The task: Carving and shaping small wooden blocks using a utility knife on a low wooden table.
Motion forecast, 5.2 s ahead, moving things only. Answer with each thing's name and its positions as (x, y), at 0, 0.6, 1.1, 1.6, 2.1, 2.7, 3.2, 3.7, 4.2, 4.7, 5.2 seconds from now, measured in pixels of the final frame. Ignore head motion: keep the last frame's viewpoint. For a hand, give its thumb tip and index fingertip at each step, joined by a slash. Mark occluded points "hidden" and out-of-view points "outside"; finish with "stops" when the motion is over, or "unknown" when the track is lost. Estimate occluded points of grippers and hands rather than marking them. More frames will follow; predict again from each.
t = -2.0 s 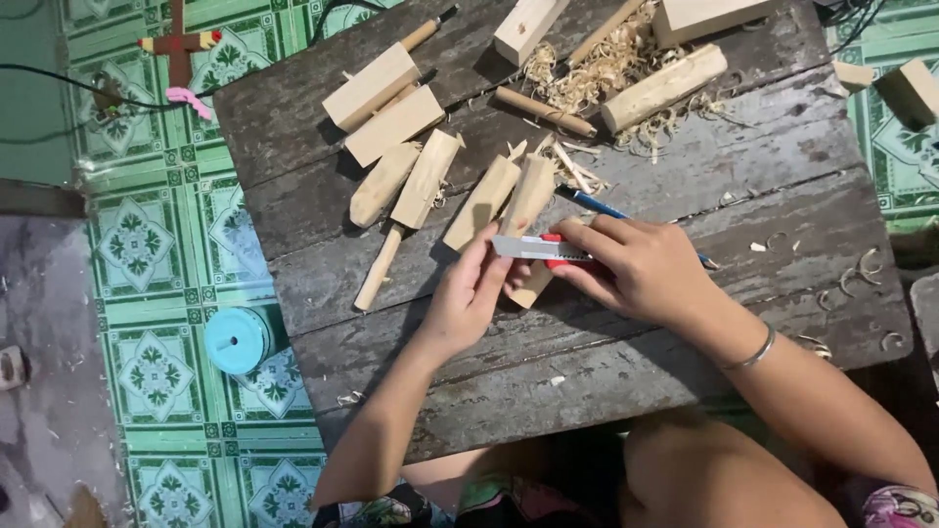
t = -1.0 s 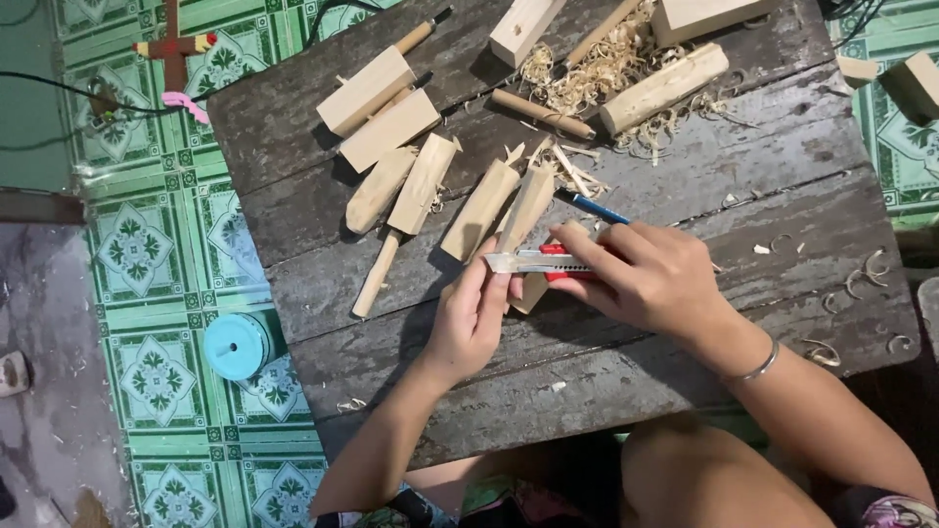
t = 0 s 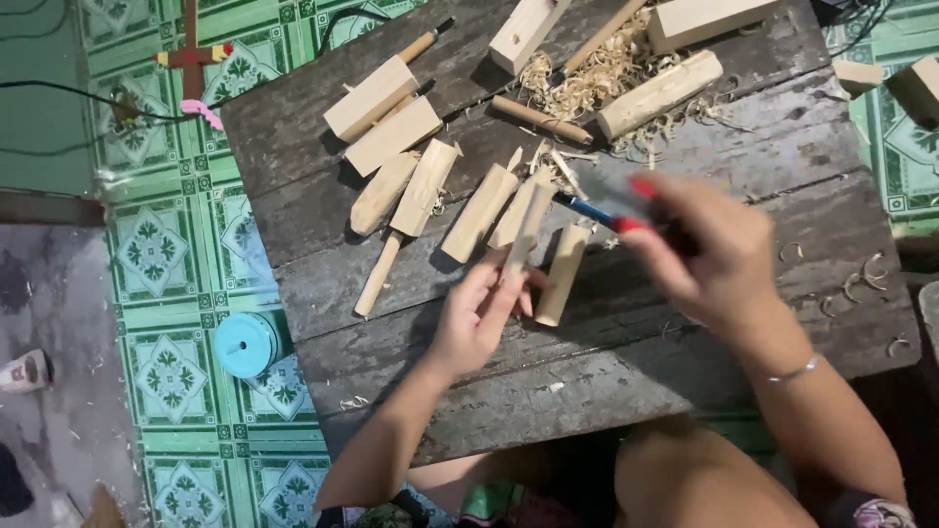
red utility knife: (628, 205) (551, 269) (619, 200) (552, 269) (595, 223) (563, 262) (568, 246) (662, 160) (561, 261) (658, 171) (553, 270)
thin whittled wooden stick: (527, 238) (518, 242) (536, 247) (522, 239) (517, 250) (518, 246) (516, 247) (526, 251) (524, 242) (552, 266) (514, 234)
left hand: (519, 282)/(535, 247) (508, 277)/(500, 238) (519, 289)/(530, 284) (508, 283)/(504, 248) (507, 287)/(499, 251) (505, 284)/(497, 249) (506, 287)/(499, 249) (515, 297)/(531, 269) (499, 282)/(529, 310) (518, 303)/(561, 298) (485, 280)/(523, 301)
right hand: (627, 228)/(634, 187) (562, 285)/(563, 248) (617, 209)/(630, 177) (562, 288)/(565, 248) (598, 254)/(611, 208) (573, 279)/(574, 238) (573, 266)/(575, 222) (663, 179)/(653, 163) (570, 280)/(568, 234) (645, 202)/(658, 160) (568, 288)/(571, 246)

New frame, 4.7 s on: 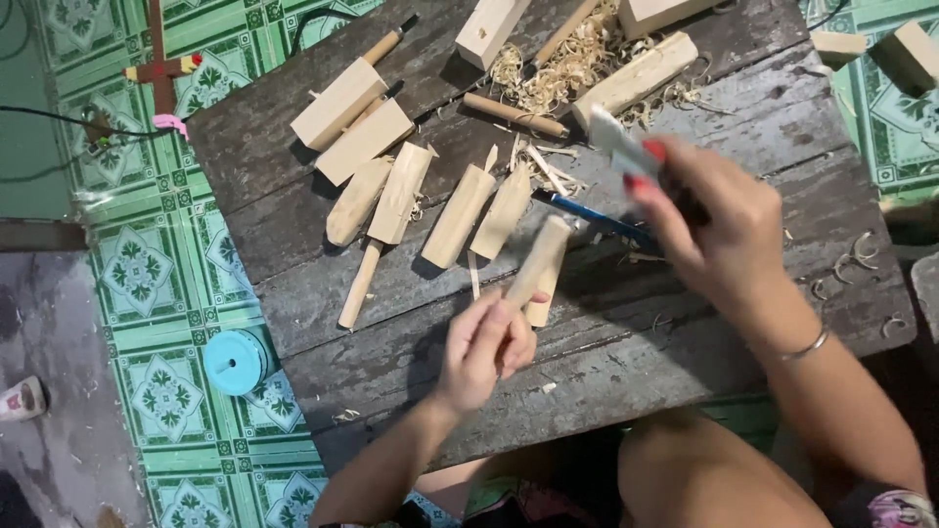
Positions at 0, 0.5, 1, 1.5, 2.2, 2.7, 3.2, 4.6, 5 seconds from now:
red utility knife: (637, 161) (535, 271) (568, 240) (527, 286) (562, 248) (523, 289) (558, 251) (532, 283) (539, 271)
thin whittled wooden stick: (536, 265) (495, 235) (510, 249) (485, 242) (494, 255) (474, 242) (498, 257) (497, 260) (500, 251)
left hand: (503, 306)/(546, 297) (468, 284)/(509, 303) (481, 287)/(520, 308) (465, 293)/(495, 333) (491, 308)/(492, 313) (454, 290)/(487, 336) (501, 309)/(506, 328) (468, 307)/(494, 342) (478, 301)/(497, 338)
right hand: (626, 195)/(637, 150) (552, 288)/(552, 244) (576, 267)/(577, 222) (539, 304)/(538, 261) (566, 276)/(566, 229) (533, 307)/(533, 266) (567, 278)/(566, 234) (546, 301)/(544, 258) (550, 292)/(553, 247)

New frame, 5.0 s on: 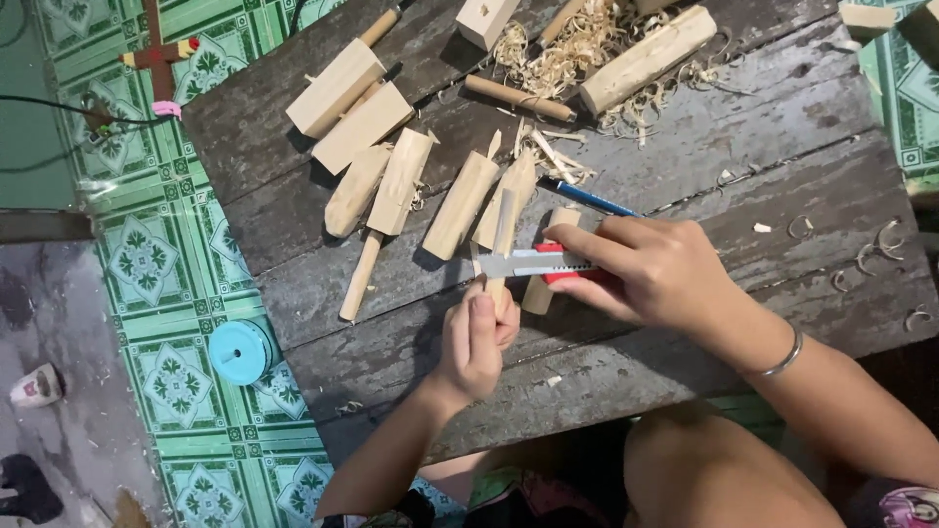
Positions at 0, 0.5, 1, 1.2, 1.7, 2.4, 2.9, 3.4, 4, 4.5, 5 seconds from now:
red utility knife: (543, 263) (564, 234) (548, 256) (573, 215) (547, 276) (621, 165) (602, 225) (583, 258) (609, 212) (560, 229) (544, 252)
thin whittled wooden stick: (502, 242) (505, 254) (504, 242) (516, 251) (507, 249) (544, 265) (558, 276) (500, 300) (540, 276) (495, 250) (502, 227)
left hand: (479, 294)/(500, 331) (510, 307)/(512, 315) (498, 298)/(515, 319) (505, 307)/(524, 320) (516, 301)/(518, 307) (524, 309)/(531, 305) (563, 320)/(557, 310) (519, 306)/(507, 296) (529, 301)/(552, 274) (500, 279)/(512, 235) (520, 289)/(519, 238)
right hand: (554, 285)/(557, 237) (573, 263)/(576, 210) (564, 274)/(561, 229) (579, 240)/(581, 200) (561, 294)/(552, 249) (619, 205)/(626, 149) (576, 264)/(570, 235) (556, 311)/(551, 283) (581, 239)/(572, 211) (570, 258)/(570, 206) (557, 274)/(554, 232)

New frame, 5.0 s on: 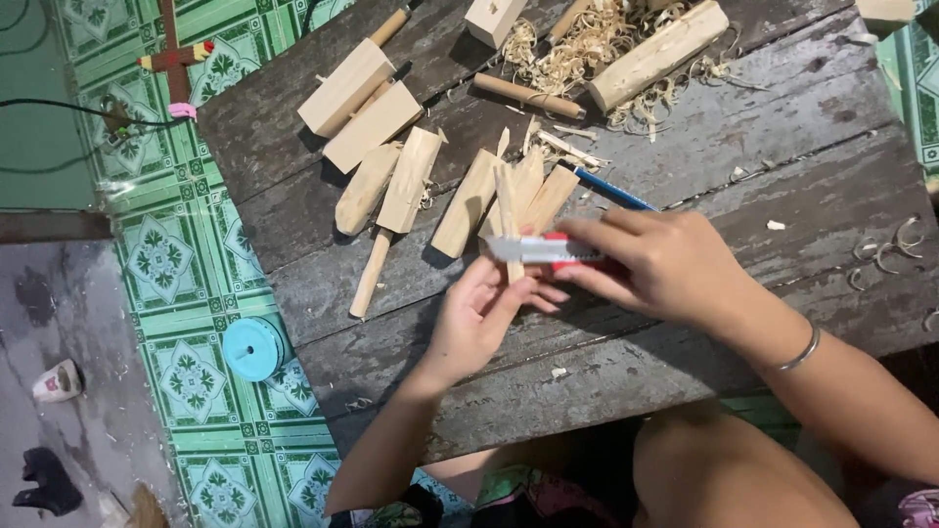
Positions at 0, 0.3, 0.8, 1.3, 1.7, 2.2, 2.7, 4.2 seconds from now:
red utility knife: (552, 249) (557, 249) (553, 261) (600, 206) (555, 261) (550, 257) (562, 231) (543, 266)
thin whittled wooden stick: (509, 224) (514, 226) (514, 228) (526, 262) (524, 223) (514, 225) (514, 242) (511, 237)
left hand: (527, 287)/(527, 236) (527, 291)/(543, 275) (513, 283)/(533, 243) (526, 290)/(540, 243) (531, 284)/(524, 234) (519, 279)/(532, 274) (514, 287)/(525, 262) (505, 282)/(524, 265)
right hand: (564, 271)/(561, 229) (573, 270)/(572, 227) (570, 277)/(567, 232) (602, 230)/(600, 187) (574, 280)/(569, 232) (563, 274)/(563, 225) (567, 253)/(575, 205) (558, 283)/(558, 243)

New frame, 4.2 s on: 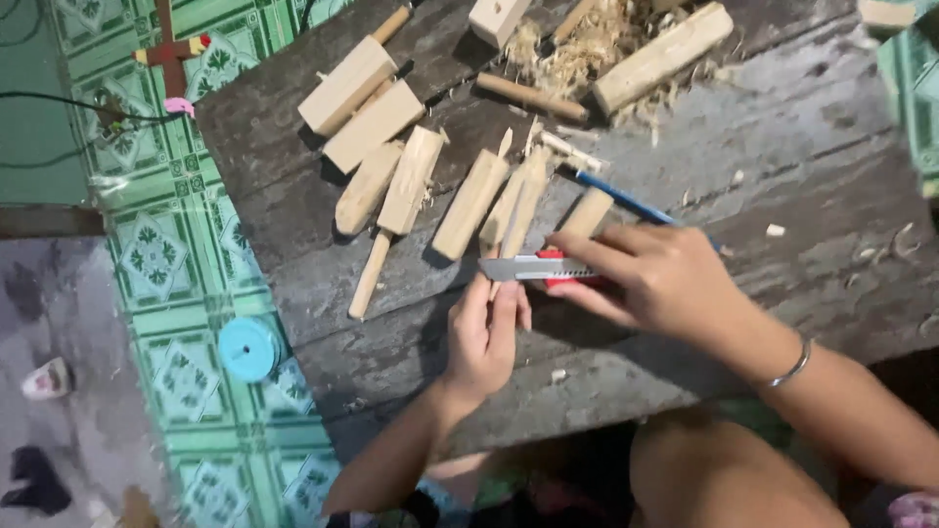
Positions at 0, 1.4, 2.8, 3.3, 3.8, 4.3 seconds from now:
red utility knife: (544, 267) (563, 245) (583, 240) (565, 262) (654, 163) (573, 252)
thin whittled wooden stick: (512, 238) (517, 244) (514, 247) (522, 243) (562, 283) (528, 254)
left hand: (505, 283)/(525, 266) (498, 299)/(499, 244) (503, 291)/(508, 244) (519, 286)/(519, 246) (553, 313)/(559, 274) (541, 293)/(547, 263)
right hand: (559, 285)/(559, 245) (575, 267)/(576, 217) (589, 271)/(590, 215) (577, 280)/(580, 231) (651, 185)/(662, 141) (583, 277)/(584, 224)

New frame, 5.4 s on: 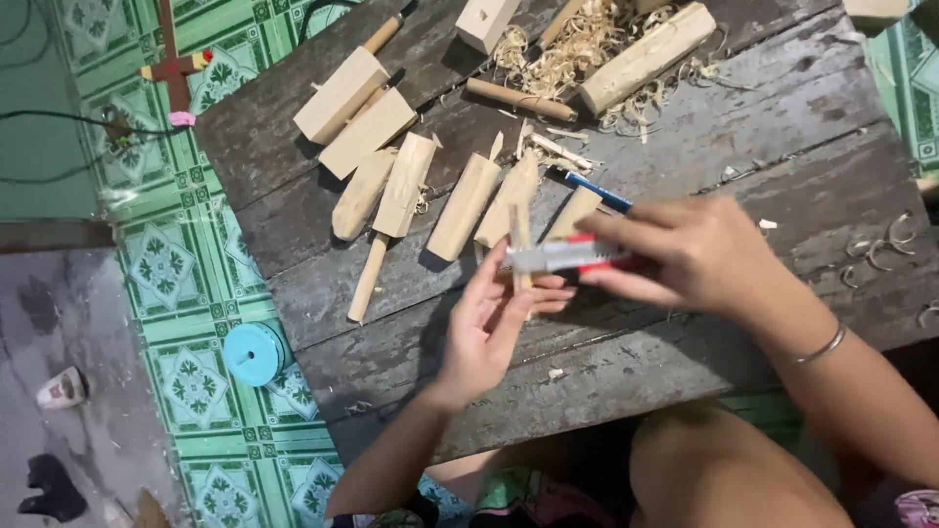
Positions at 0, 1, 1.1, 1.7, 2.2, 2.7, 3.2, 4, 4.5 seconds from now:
red utility knife: (575, 254) (573, 273) (574, 268) (579, 283) (575, 274) (580, 263) (606, 224) (577, 278) (676, 170)
thin whittled wooden stick: (521, 252) (523, 248) (525, 249) (528, 248) (529, 252) (531, 254) (543, 275) (530, 254) (564, 283)
left hand: (530, 297)/(513, 235) (539, 308)/(518, 230) (539, 310)/(522, 233) (554, 325)/(515, 226) (545, 319)/(519, 236) (545, 316)/(523, 235) (563, 326)/(551, 250) (548, 311)/(534, 244) (577, 339)/(575, 283)
right hand: (593, 274)/(583, 231) (585, 296)/(579, 244) (586, 293)/(582, 238) (594, 312)/(574, 258) (589, 296)/(580, 245) (591, 285)/(590, 231) (619, 253)/(616, 199) (588, 304)/(579, 248) (673, 192)/(672, 155)

